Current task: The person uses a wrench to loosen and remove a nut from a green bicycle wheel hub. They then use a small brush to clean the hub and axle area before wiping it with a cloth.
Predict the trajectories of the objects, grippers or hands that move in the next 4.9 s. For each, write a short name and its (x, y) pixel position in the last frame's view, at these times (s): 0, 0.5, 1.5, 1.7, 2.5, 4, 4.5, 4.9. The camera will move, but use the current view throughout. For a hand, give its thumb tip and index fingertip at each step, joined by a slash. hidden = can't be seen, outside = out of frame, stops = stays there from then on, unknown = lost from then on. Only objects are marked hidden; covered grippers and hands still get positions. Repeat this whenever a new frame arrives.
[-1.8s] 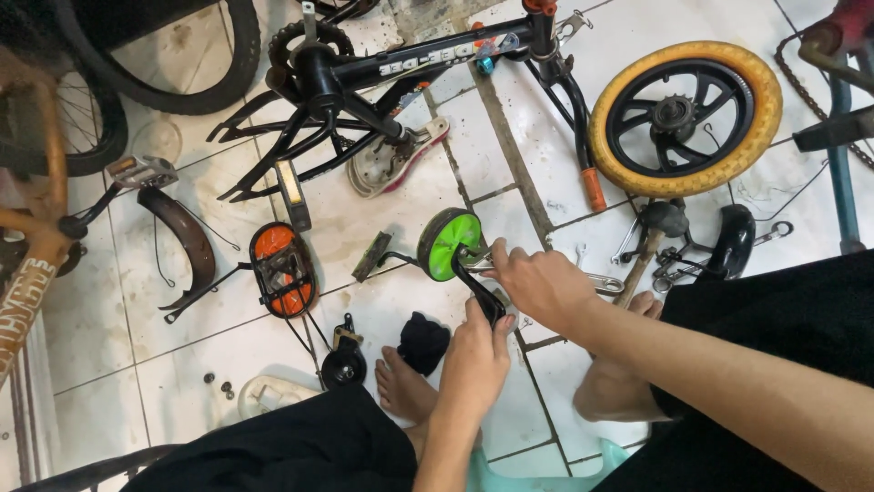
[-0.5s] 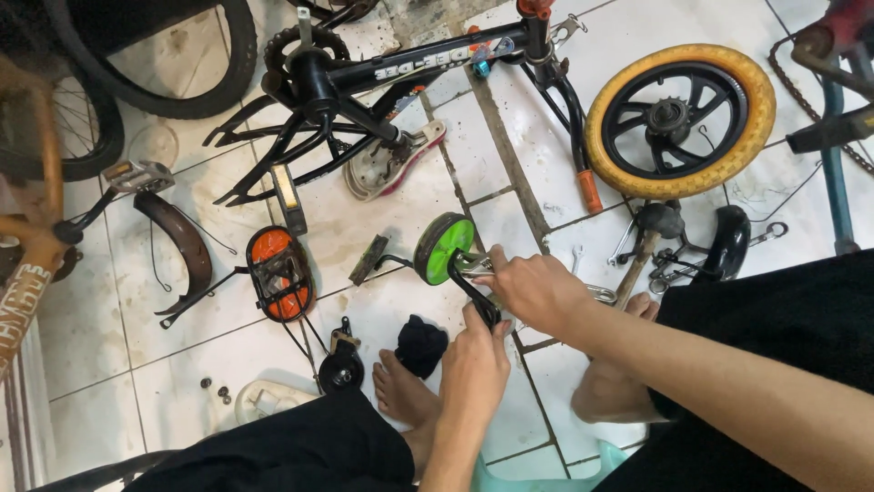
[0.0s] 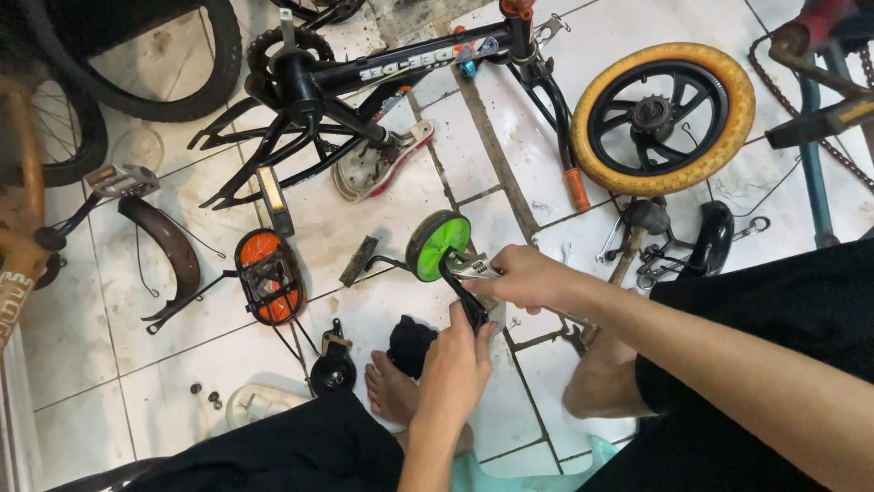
green training wheel with black bracket: (440, 247) (448, 243) (444, 242) (427, 249) (440, 254) (400, 231) (437, 231) (464, 243)
silver adjustable wrench: (522, 292) (539, 302) (537, 294) (537, 287) (576, 253) (518, 273) stops
left hand: (487, 328)/(470, 320) (494, 333)/(470, 322) (491, 327)/(466, 313) (476, 322)/(458, 315) (478, 301)/(462, 305) (375, 307)/(379, 311) (384, 299)/(382, 326) (412, 316)/(396, 286)
right hand: (471, 287)/(507, 300) (473, 272)/(496, 290) (473, 252)/(503, 283) (477, 251)/(505, 279) (585, 266)/(584, 225) (448, 277)/(445, 235) (446, 266)/(467, 213) (431, 273)/(472, 214)

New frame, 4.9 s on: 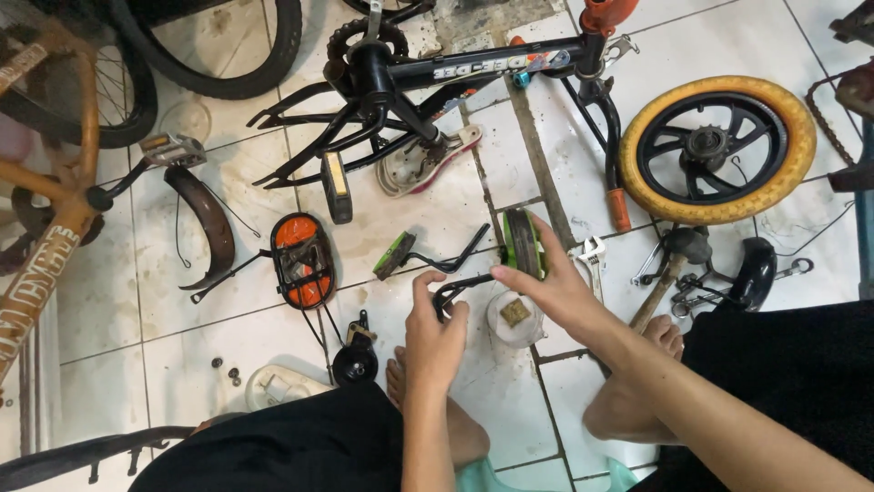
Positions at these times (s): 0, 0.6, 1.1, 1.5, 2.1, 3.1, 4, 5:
green training wheel with black bracket: (520, 246) (450, 297) (448, 292) (455, 293) (467, 294) (472, 291) (482, 285) (485, 284)
left hand: (459, 311)/(443, 281) (477, 272)/(470, 255) (473, 289)/(463, 278) (473, 297)/(462, 291) (467, 293)/(462, 281) (469, 323)/(465, 272) (535, 312)/(482, 278) (520, 310)/(487, 292)
right hand: (492, 271)/(529, 218) (475, 332)/(468, 235) (503, 274)/(499, 270) (474, 290)/(464, 282) (484, 274)/(487, 313) (481, 281)/(488, 288) (504, 284)/(486, 270) (586, 265)/(611, 259)

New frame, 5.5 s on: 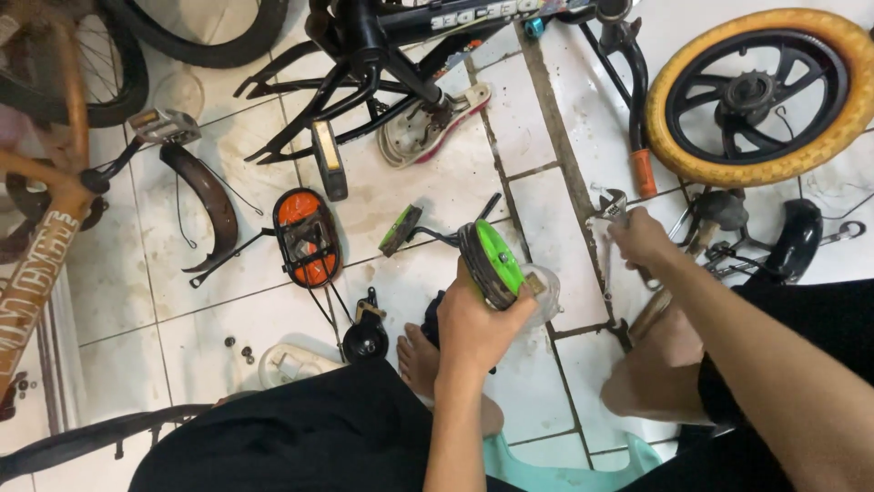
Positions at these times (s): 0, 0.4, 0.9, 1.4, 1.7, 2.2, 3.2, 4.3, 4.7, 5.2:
green training wheel with black bracket: (492, 264) (476, 266) (480, 278) (483, 278) (482, 277) (484, 276) (491, 280) (505, 298) (502, 268) (495, 267)
silver adjustable wrench: (632, 246) (603, 212) (586, 252) (588, 254) (589, 254) (598, 253) (604, 259) (616, 258) (617, 249) (612, 255)
left hand: (527, 291)/(495, 270) (516, 293)/(479, 264) (514, 311)/(482, 271) (516, 314)/(482, 274) (514, 311)/(482, 271) (520, 312)/(482, 269) (536, 315)/(485, 284) (506, 320)/(503, 292) (499, 291)/(498, 278) (490, 284)/(489, 269)
right hand: (613, 227)/(628, 223) (563, 215)/(608, 225) (550, 261)/(592, 268) (559, 264)/(590, 271) (550, 265)/(593, 278) (544, 269)/(594, 280) (545, 275)/(600, 284) (550, 294)/(582, 259) (556, 253)/(589, 263) (568, 252)/(576, 271)

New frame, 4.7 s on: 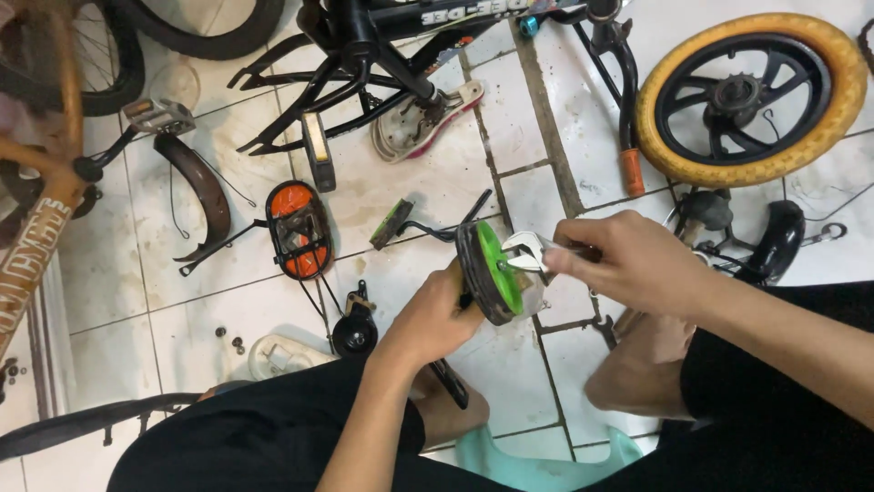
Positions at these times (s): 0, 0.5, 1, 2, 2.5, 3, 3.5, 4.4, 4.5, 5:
green training wheel with black bracket: (488, 272) (481, 270) (485, 274) (488, 281) (486, 283) (484, 280) (485, 279) (494, 292) stops
silver adjustable wrench: (598, 254) (594, 260) (589, 262) (591, 268) (592, 277) (605, 273) (609, 260) (606, 283) (606, 283) (598, 279)
left hand: (484, 294)/(484, 281) (476, 287)/(476, 273) (481, 290)/(478, 288) (478, 295)/(475, 288) (475, 301)/(475, 286) (461, 303)/(463, 267) (458, 304)/(470, 288) (473, 319)/(483, 285) (473, 320)/(482, 284) (468, 313)/(475, 269)
right hand: (539, 258)/(572, 268) (551, 257)/(559, 275) (542, 265)/(552, 277) (543, 274)/(555, 282) (537, 294)/(550, 276) (544, 290)/(514, 238) (546, 279)/(546, 250) (566, 288)/(581, 297) (572, 289)/(583, 300) (558, 287)/(583, 300)

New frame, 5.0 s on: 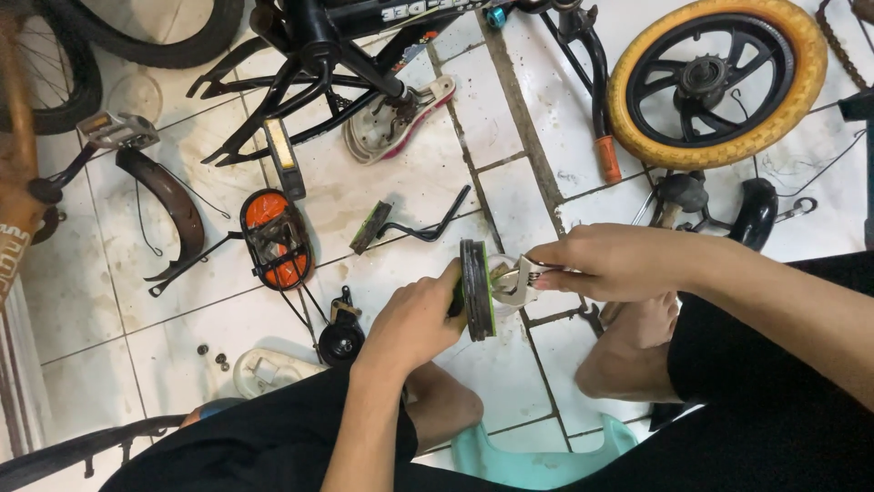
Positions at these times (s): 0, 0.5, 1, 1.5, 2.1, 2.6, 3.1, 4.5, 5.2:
silver adjustable wrench: (580, 268) (582, 267) (588, 263) (586, 261) (588, 260) (591, 259) (592, 262) (588, 255) (612, 245)
left hand: (451, 310)/(457, 264) (451, 311)/(458, 264) (458, 314)/(467, 280) (456, 316)/(462, 271) (450, 318)/(457, 268) (457, 319)/(461, 269) (456, 318)/(460, 270) (452, 320)/(457, 272) (454, 305)/(467, 277)
right hand: (540, 278)/(566, 290) (534, 279)/(571, 293) (527, 285)/(568, 289) (528, 283)/(561, 286) (530, 287)/(572, 291) (525, 284)/(568, 287) (531, 281)/(564, 287) (526, 284)/(555, 282) (578, 240)/(585, 244)

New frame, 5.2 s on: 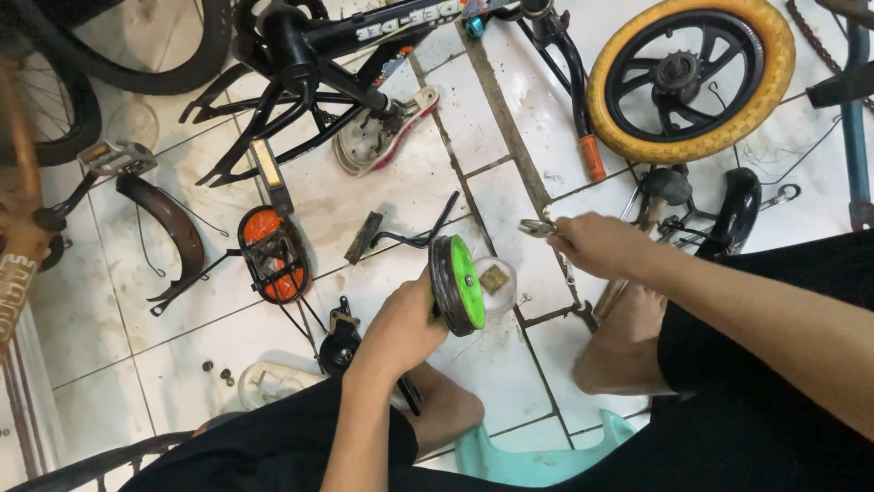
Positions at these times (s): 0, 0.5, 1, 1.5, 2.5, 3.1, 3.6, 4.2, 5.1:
green training wheel with black bracket: (456, 284) (465, 269) (464, 262) (475, 287) (454, 286) (432, 268) (424, 255) stops
silver adjustable wrench: (590, 243) (595, 254) hidden hidden (571, 259) stops
left hand: (434, 312)/(446, 284) (457, 305)/(456, 274) (457, 295)/(449, 266) (465, 324)/(454, 305) (449, 318)/(433, 285) (434, 290)/(427, 269) (426, 275)/(420, 259) (424, 275)/(425, 260) (428, 266)/(423, 248)
right hand: (557, 240)/(565, 244) (592, 252)/(575, 231) (486, 213)/(499, 246) (497, 287)/(485, 298) (487, 249)/(448, 240) (498, 279)/(486, 276) (488, 294)/(493, 289) (484, 304)/(481, 299) (478, 308)/(478, 301)

